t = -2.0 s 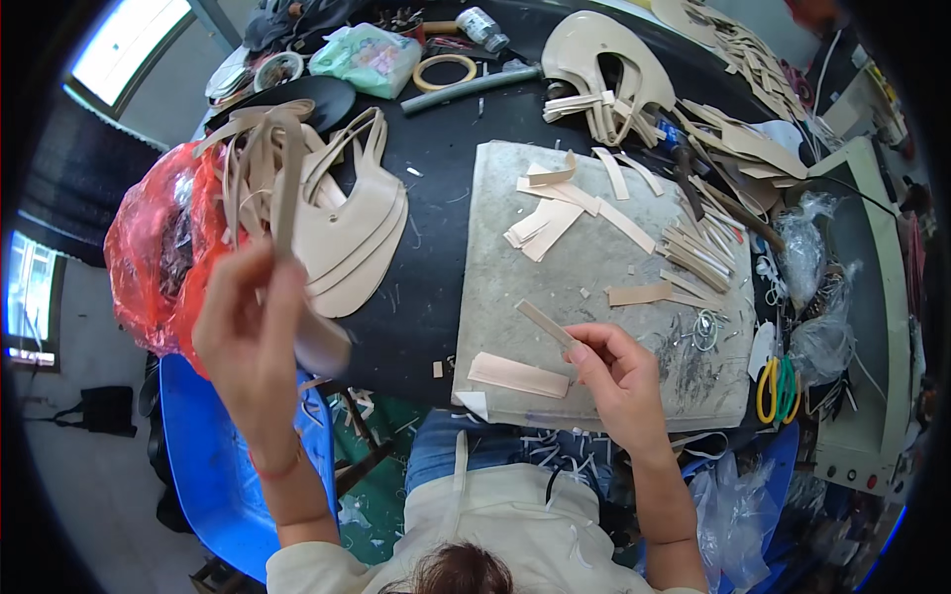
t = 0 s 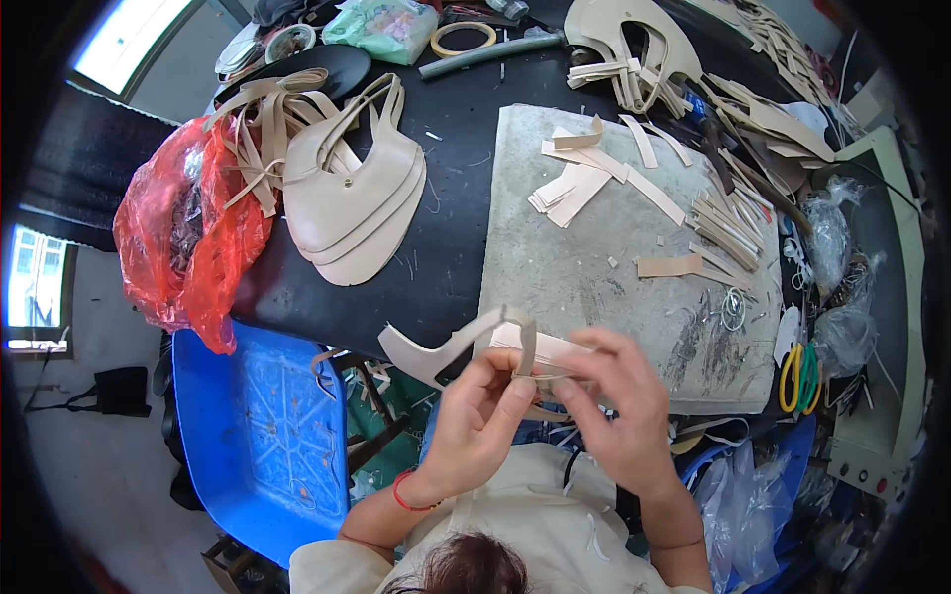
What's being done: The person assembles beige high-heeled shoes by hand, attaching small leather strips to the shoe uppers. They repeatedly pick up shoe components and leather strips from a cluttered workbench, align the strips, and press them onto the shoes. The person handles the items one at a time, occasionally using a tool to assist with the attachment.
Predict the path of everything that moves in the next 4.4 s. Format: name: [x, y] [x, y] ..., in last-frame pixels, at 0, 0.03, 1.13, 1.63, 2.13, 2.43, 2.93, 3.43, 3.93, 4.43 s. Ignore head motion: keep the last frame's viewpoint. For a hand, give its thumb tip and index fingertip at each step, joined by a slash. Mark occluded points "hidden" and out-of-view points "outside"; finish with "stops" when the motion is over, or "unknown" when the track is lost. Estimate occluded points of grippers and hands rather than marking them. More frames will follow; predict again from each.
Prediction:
beige leather shoe upper: [431, 356] [430, 354] [416, 351] [275, 203] [349, 261] stops
narrow beige leather strip: [542, 377] [544, 375] [542, 368] [424, 243] [440, 239] stops
narrow beige leather strip: hidden hidden hidden hidden [699, 253] [591, 333] [580, 375] [556, 340] [570, 353] [566, 357]
left hand: [527, 381]/[535, 366] [524, 375]/[531, 360] [507, 373]/[506, 355] [351, 245]/[351, 214] [546, 341]/[563, 317] [599, 357]/[606, 346] [582, 384]/[585, 377] [538, 345]/[550, 340] [556, 354]/[571, 347] [558, 364]/[575, 358]
right hand: [570, 381]/[567, 354] [580, 373]/[579, 345] [545, 397]/[554, 366] [715, 270]/[717, 259] [704, 293]/[710, 284] [624, 359]/[633, 344] [615, 380]/[616, 364] [759, 358]/[764, 332] [723, 349]/[719, 332] [594, 389]/[599, 358]

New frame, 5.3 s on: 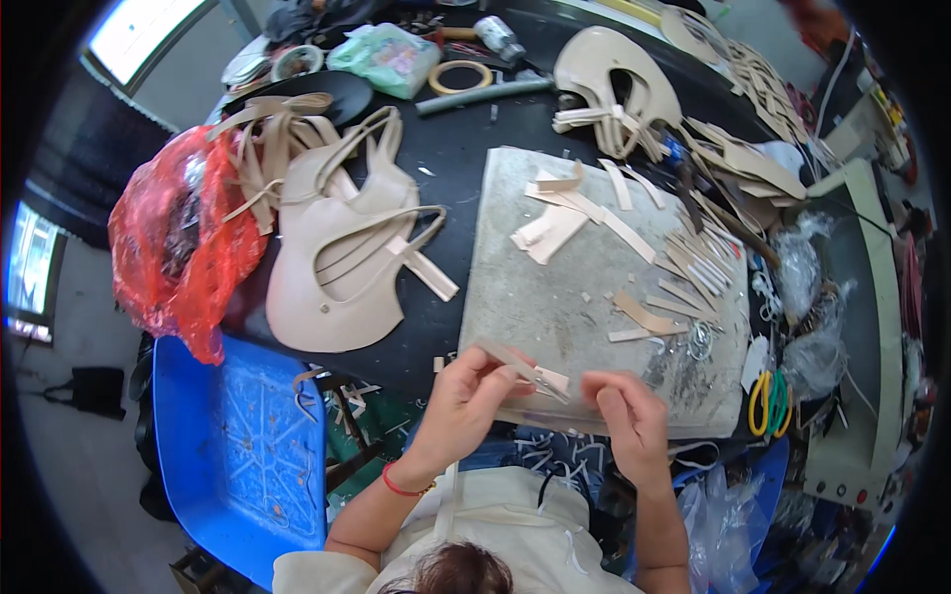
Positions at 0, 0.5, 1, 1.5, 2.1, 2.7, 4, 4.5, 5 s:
beige leather shoe upper: [336, 288] [306, 278] [358, 226] [419, 252] [423, 252] [433, 258] [475, 240] [478, 237] [497, 191]
narrow beige leather strip: [425, 270] [424, 274] [310, 375] hidden hidden [401, 380] [421, 369] [410, 367] [424, 341]
narrow beige leather strip: [520, 370] [561, 339] [522, 357] [452, 364] [446, 387] [489, 395] [538, 378] [530, 373] [502, 392]
left hand: [508, 368]/[524, 361] [361, 229]/[365, 211] [403, 352]/[403, 285] [447, 395]/[445, 356] [437, 380]/[444, 362] [456, 394]/[466, 379] [514, 375]/[507, 355] [496, 374]/[494, 349] [486, 396]/[486, 360]
right hand: [583, 393]/[577, 381] [577, 358]/[569, 340] [544, 372]/[531, 356] [483, 365]/[472, 351] [472, 391]/[470, 384] [484, 402]/[503, 381] [563, 380]/[574, 368] [557, 386]/[571, 353] [514, 404]/[511, 382]

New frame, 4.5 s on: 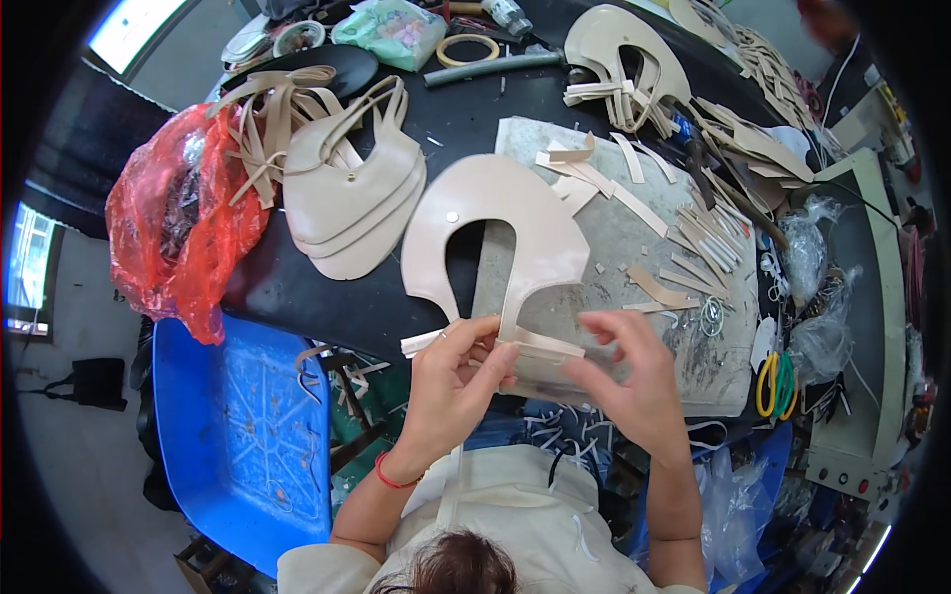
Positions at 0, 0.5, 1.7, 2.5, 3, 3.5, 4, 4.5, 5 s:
beige leather shoe upper: [495, 208] [518, 159] [639, 51] stops
narrow beige leather strip: [421, 343] [436, 314] [587, 95] stops
narrow beige leather strip: [547, 349] [519, 367] [661, 120] stops
narrow beige leather strip: hidden hidden hidden [570, 374] [518, 331] [539, 351] [547, 350] [554, 349] [533, 332]
left hand: [511, 350]/[509, 325] [504, 372]/[505, 333] [559, 362]/[573, 337] [574, 376]/[577, 372] [516, 337]/[532, 331] [532, 352]/[546, 345] [544, 352]/[559, 345] [554, 353]/[567, 350] [536, 341]/[550, 332]
right hand: [573, 363]/[588, 329] [533, 380]/[531, 357] [734, 240]/[733, 235] [606, 385]/[611, 370] [645, 414]/[634, 406] [678, 340]/[682, 334] [686, 356]/[689, 350] [598, 396]/[605, 362] [607, 391]/[620, 365]

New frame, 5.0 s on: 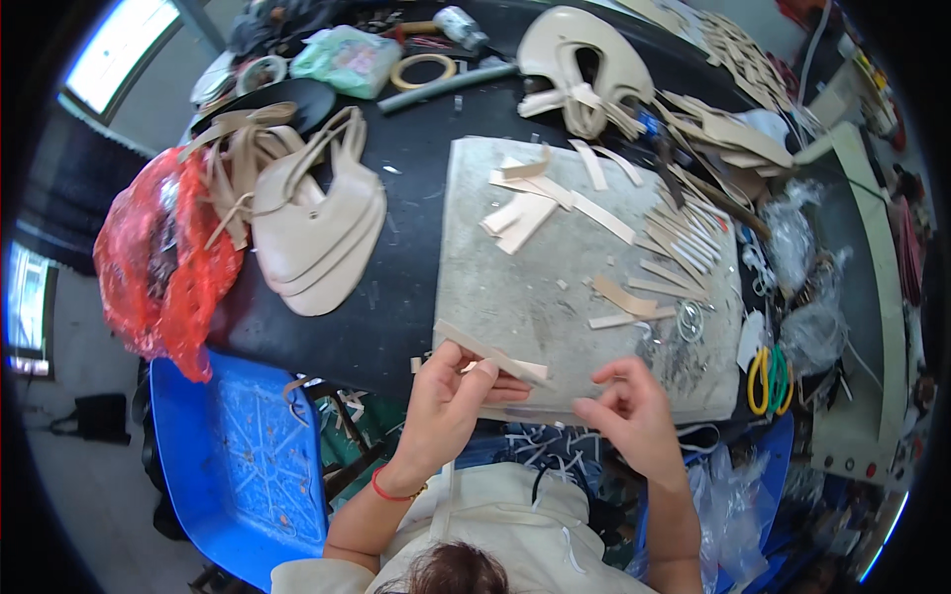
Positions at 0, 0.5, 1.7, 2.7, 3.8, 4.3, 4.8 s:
beige leather shoe upper: [315, 220] [301, 228] [411, 373] [407, 387] [397, 380] stops
narrow beige leather strip: [493, 353] [557, 330] [481, 355] [529, 409] [521, 385] [517, 375] [517, 377]
left hand: [496, 362]/[511, 351] [358, 160]/[338, 151] [470, 393]/[466, 343] [482, 407]/[496, 388] [491, 388]/[494, 372] [497, 376]/[492, 353] [495, 362]/[485, 336]
right hand: [579, 405]/[591, 377] [578, 356]/[573, 338] [511, 376]/[505, 355] [507, 413]/[528, 387] [564, 381]/[579, 348] [555, 374]/[568, 358] [563, 365]/[583, 341]

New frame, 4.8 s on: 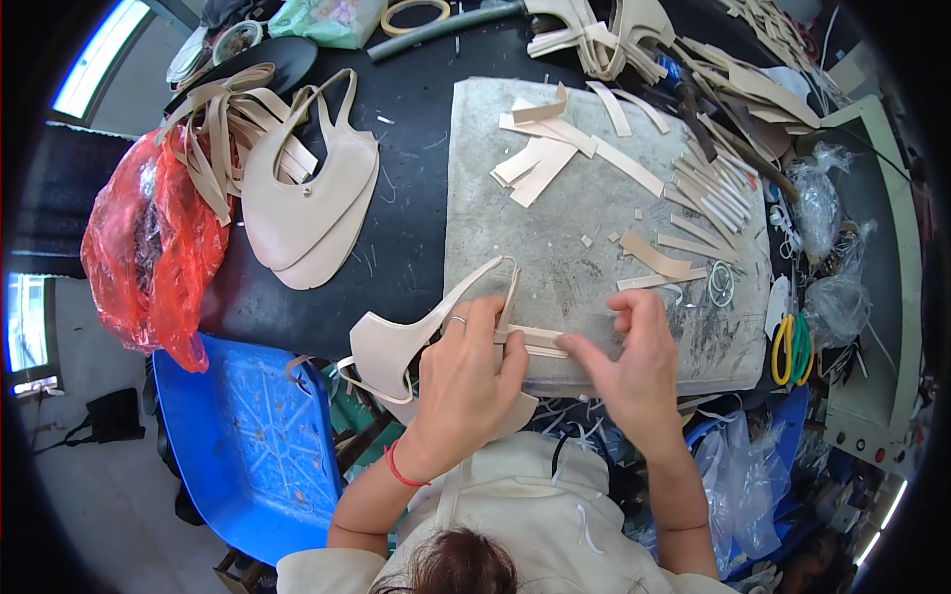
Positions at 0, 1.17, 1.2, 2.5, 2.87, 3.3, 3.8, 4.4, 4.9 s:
beige leather shoe upper: [401, 356] [345, 198] [345, 198] [345, 198] [345, 198] [345, 198] [345, 198] [345, 198] [335, 202]
narrow beige leather strip: [535, 345] hidden hidden [347, 331] [347, 331] [347, 331] [347, 331] [347, 331] [330, 349]
narrow beige leather strip: hidden [674, 240] [674, 236] [556, 357] [531, 337] [530, 339] [532, 331] [523, 335] [521, 314]
wide tan leather piece: [654, 257] [692, 232] [697, 231] [697, 184] stops
left hand: [512, 331]/[500, 302] [363, 341]/[393, 309] [390, 352]/[420, 322] [559, 368]/[561, 355] [526, 338]/[542, 332] [522, 340]/[541, 330] [534, 340]/[548, 333] [521, 345]/[535, 327] [407, 300]/[374, 264]
right hand: [586, 333]/[610, 307] [705, 266]/[702, 246] [706, 261]/[702, 241] [592, 374]/[591, 357] [633, 377]/[619, 373] [699, 326]/[697, 303] [592, 384]/[592, 357] [590, 376]/[607, 358] [568, 334]/[561, 316]

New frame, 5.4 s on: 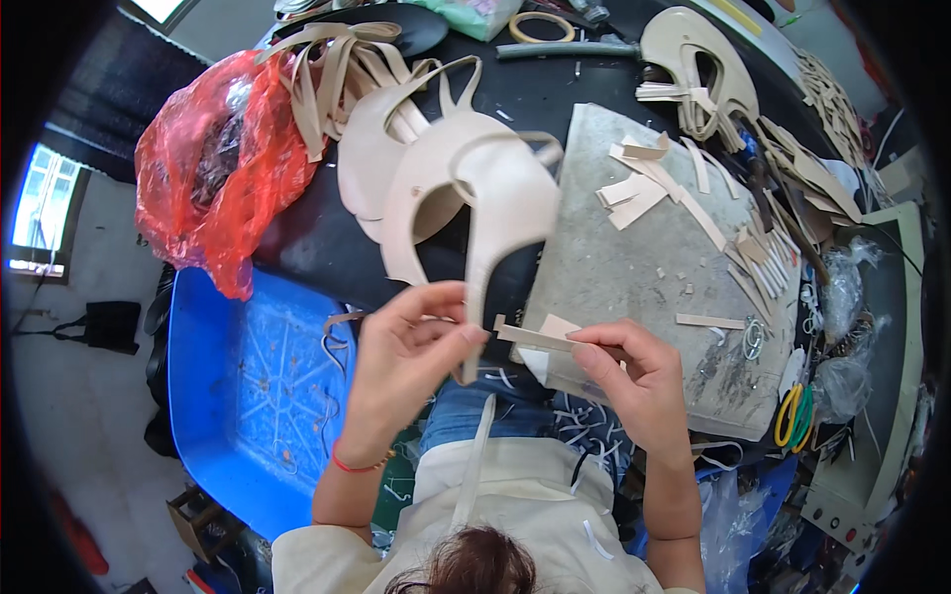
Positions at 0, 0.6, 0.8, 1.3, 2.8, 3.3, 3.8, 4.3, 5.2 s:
beige leather shoe upper: [473, 181] [497, 213] [497, 215] [506, 212] [502, 196] [499, 199] [512, 209] [522, 214] [546, 219]
narrow beige leather strip: [430, 320] [470, 330] [483, 334] [487, 332] [508, 321] [497, 332] [486, 342] [476, 352] [466, 354]
narrow beige leather strip: [538, 340] [497, 351] [510, 355] [547, 365] [539, 352] [547, 355] [566, 357] [548, 368] [584, 369]
yellow and green scissors: [791, 407] [791, 407] [791, 407] [791, 407] [581, 464] [605, 466] [791, 379] stops
left hand: [472, 331]/[465, 291] [491, 350]/[495, 321] [488, 346]/[480, 319] [503, 366]/[515, 348] [485, 347]/[507, 327] [495, 352]/[516, 332] [515, 359]/[530, 343] [532, 374]/[535, 365] [557, 361]/[555, 345]
right hand: [576, 352]/[571, 337] [527, 359]/[521, 349] [526, 363]/[520, 353] [528, 368]/[551, 344] [534, 488]/[586, 398] [586, 452]/[637, 400] [624, 379]/[649, 333] [572, 374]/[578, 352] [616, 372]/[624, 346]

